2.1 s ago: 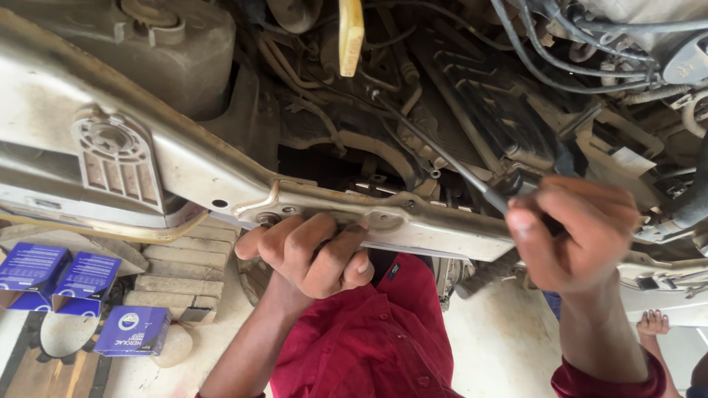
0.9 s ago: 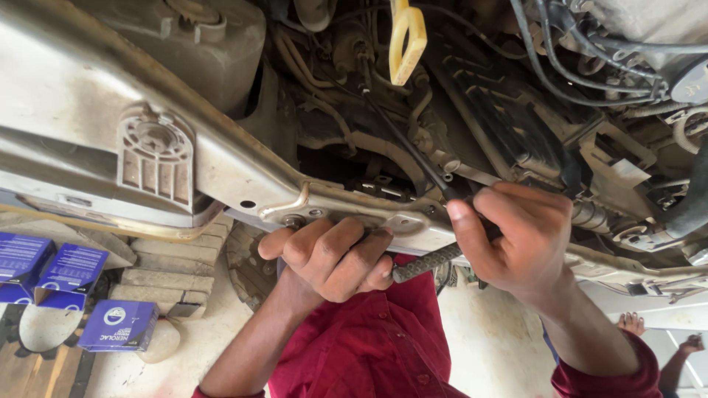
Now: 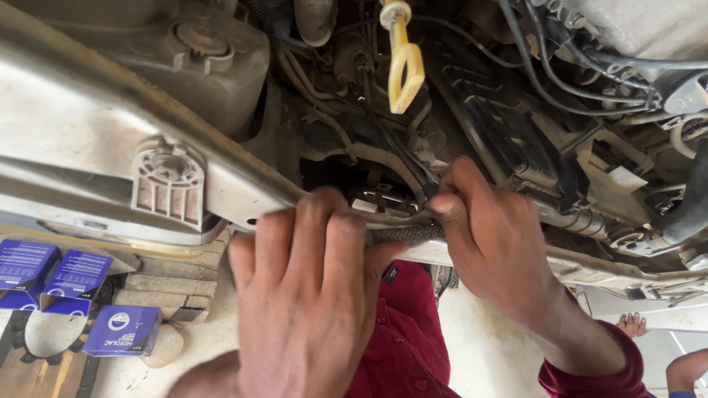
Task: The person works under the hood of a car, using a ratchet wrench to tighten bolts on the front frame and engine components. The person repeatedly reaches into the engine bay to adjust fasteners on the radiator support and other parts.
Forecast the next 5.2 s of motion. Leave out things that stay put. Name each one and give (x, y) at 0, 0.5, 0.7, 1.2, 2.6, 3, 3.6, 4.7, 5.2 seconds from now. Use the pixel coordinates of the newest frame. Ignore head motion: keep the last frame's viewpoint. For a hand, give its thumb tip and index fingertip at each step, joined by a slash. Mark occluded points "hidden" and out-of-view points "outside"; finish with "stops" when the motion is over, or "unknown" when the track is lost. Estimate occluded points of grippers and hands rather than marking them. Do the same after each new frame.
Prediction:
black T-handle socket wrench: (420, 199) (399, 204) (398, 209) (406, 206) (407, 214) (409, 217) (411, 212) (402, 171) (406, 176)
left hand: (395, 246)/(351, 229) (307, 212)/(313, 199) (305, 225)/(311, 204) (320, 201)/(320, 200) (323, 187)/(331, 197) (337, 217)/(332, 207) (359, 228)/(333, 203) (347, 162)/(338, 163) (306, 145)/(333, 148)
right hand: (442, 195)/(450, 204) (447, 258)/(445, 222) (441, 257)/(444, 226) (457, 237)/(442, 228) (478, 237)/(468, 225) (484, 246)/(473, 226) (484, 249)/(471, 222) (435, 197)/(444, 183) (397, 237)/(461, 188)

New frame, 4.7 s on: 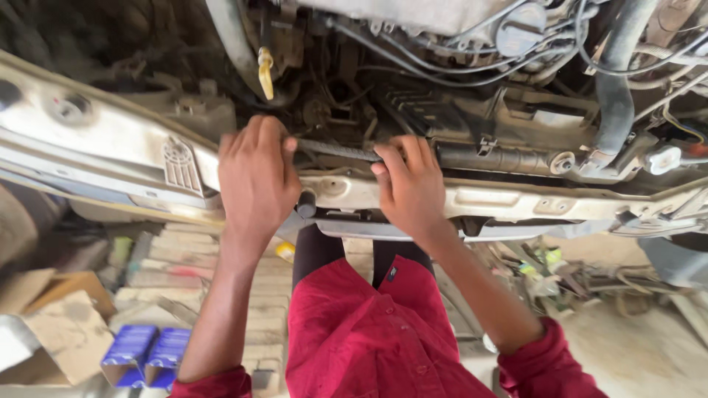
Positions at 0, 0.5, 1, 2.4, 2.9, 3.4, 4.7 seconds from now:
black T-handle socket wrench: (335, 147) (341, 151) (341, 155) (333, 99) (337, 121) (334, 123) (342, 111)
left hand: (287, 144)/(280, 144) (269, 147)/(287, 145) (277, 143)/(288, 148) (334, 115)/(294, 109) (334, 124)/(303, 130) (331, 124)/(303, 130) (338, 108)/(308, 100)
right hand: (380, 167)/(379, 153) (345, 192)/(387, 151) (346, 187)/(386, 157) (339, 80)/(357, 90) (340, 90)/(360, 106) (341, 99)/(358, 115) (353, 80)/(367, 104)

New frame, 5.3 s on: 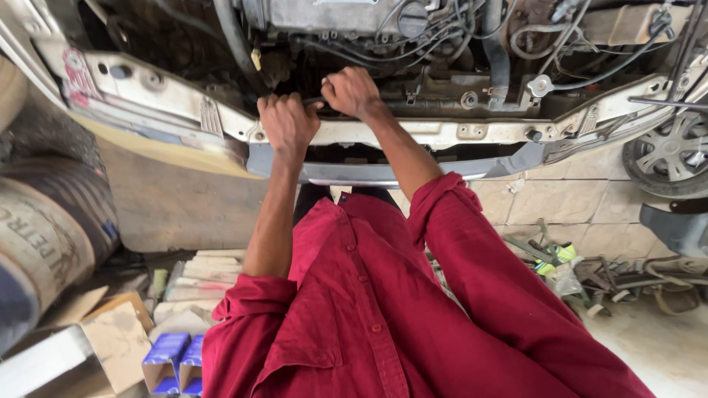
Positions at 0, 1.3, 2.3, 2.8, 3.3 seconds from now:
black T-handle socket wrench: (317, 101) (314, 104) (413, 93) (402, 88) (416, 109)
left hand: (318, 97)/(298, 107) (309, 121)/(303, 111) (313, 113)/(304, 100) (311, 106)/(309, 105) (311, 106)/(309, 109)
right hand: (313, 77)/(326, 88) (317, 116)/(336, 110) (421, 98)/(416, 114) (402, 91)/(406, 103) (425, 120)/(423, 132)

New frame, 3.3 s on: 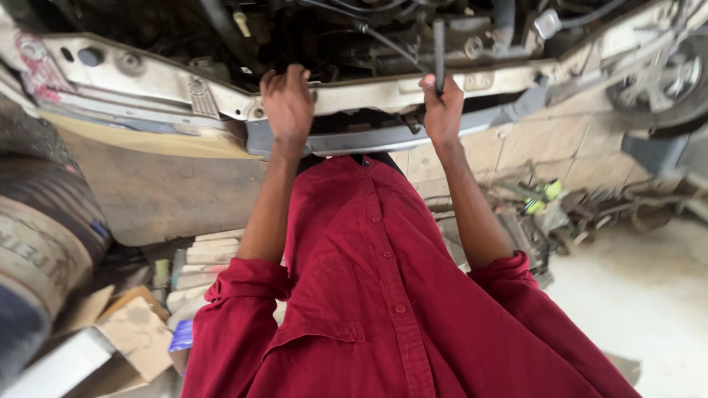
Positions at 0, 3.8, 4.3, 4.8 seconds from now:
black T-handle socket wrench: (417, 63) (571, 135) (568, 129) (528, 125)
right hand: (429, 75)/(426, 87) (583, 148)/(558, 151) (597, 145)/(558, 148) (563, 138)/(529, 143)

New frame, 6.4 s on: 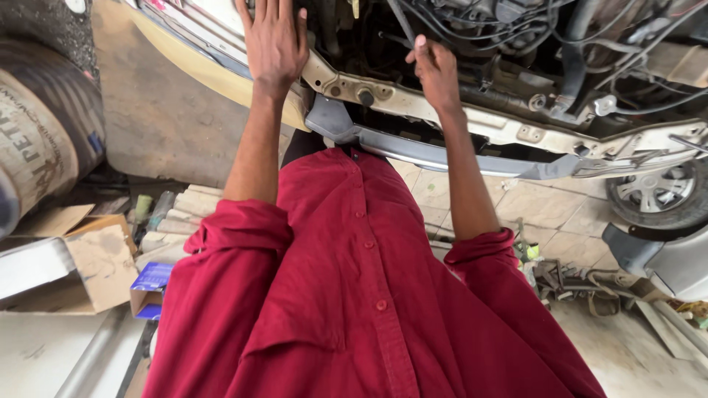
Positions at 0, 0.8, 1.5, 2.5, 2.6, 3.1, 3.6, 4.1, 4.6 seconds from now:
black T-handle socket wrench: (407, 40) (414, 35) hidden (402, 49) (403, 49) (408, 47) (407, 52) (419, 49) (438, 53)
right hand: (419, 35)/(411, 61) (407, 36)/(418, 56) (409, 34)/(416, 44) (403, 54)/(412, 52) (401, 55)/(414, 56) (405, 51)/(418, 64) (404, 49)/(411, 51) (426, 43)/(429, 48) (445, 52)/(447, 58)

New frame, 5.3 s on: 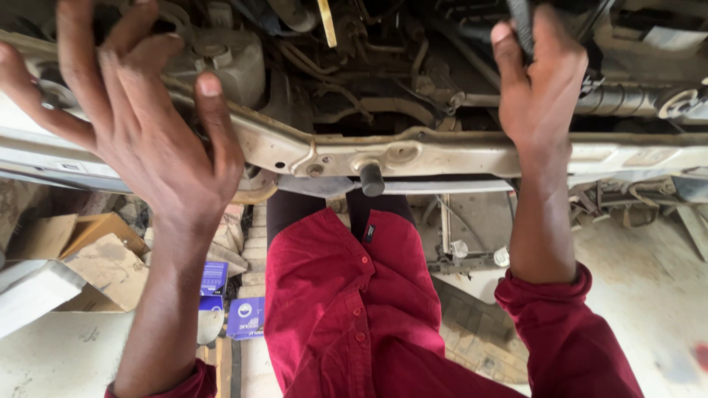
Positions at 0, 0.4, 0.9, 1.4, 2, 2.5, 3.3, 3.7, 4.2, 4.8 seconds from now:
black T-handle socket wrench: (520, 20) (484, 18) (407, 16) outside (488, 7) (530, 3) (547, 87) (541, 216) (529, 259) (534, 308)
left hand: (197, 69)/(174, 46) (205, 69)/(178, 45) (204, 69)/(179, 46) (202, 74)/(181, 53) (207, 69)/(180, 45) (202, 80)/(186, 56) (206, 56)/(166, 26) (202, 50)/(168, 22) outside outside
right hand: (499, 28)/(521, 32) (475, 34)/(504, 46) (434, 44)/(441, 31) outside (479, 12)/outside (501, 2)/outside (549, 103)/(552, 102) (550, 241)/(545, 224) (535, 278)/(527, 265) (540, 325)/(536, 311)

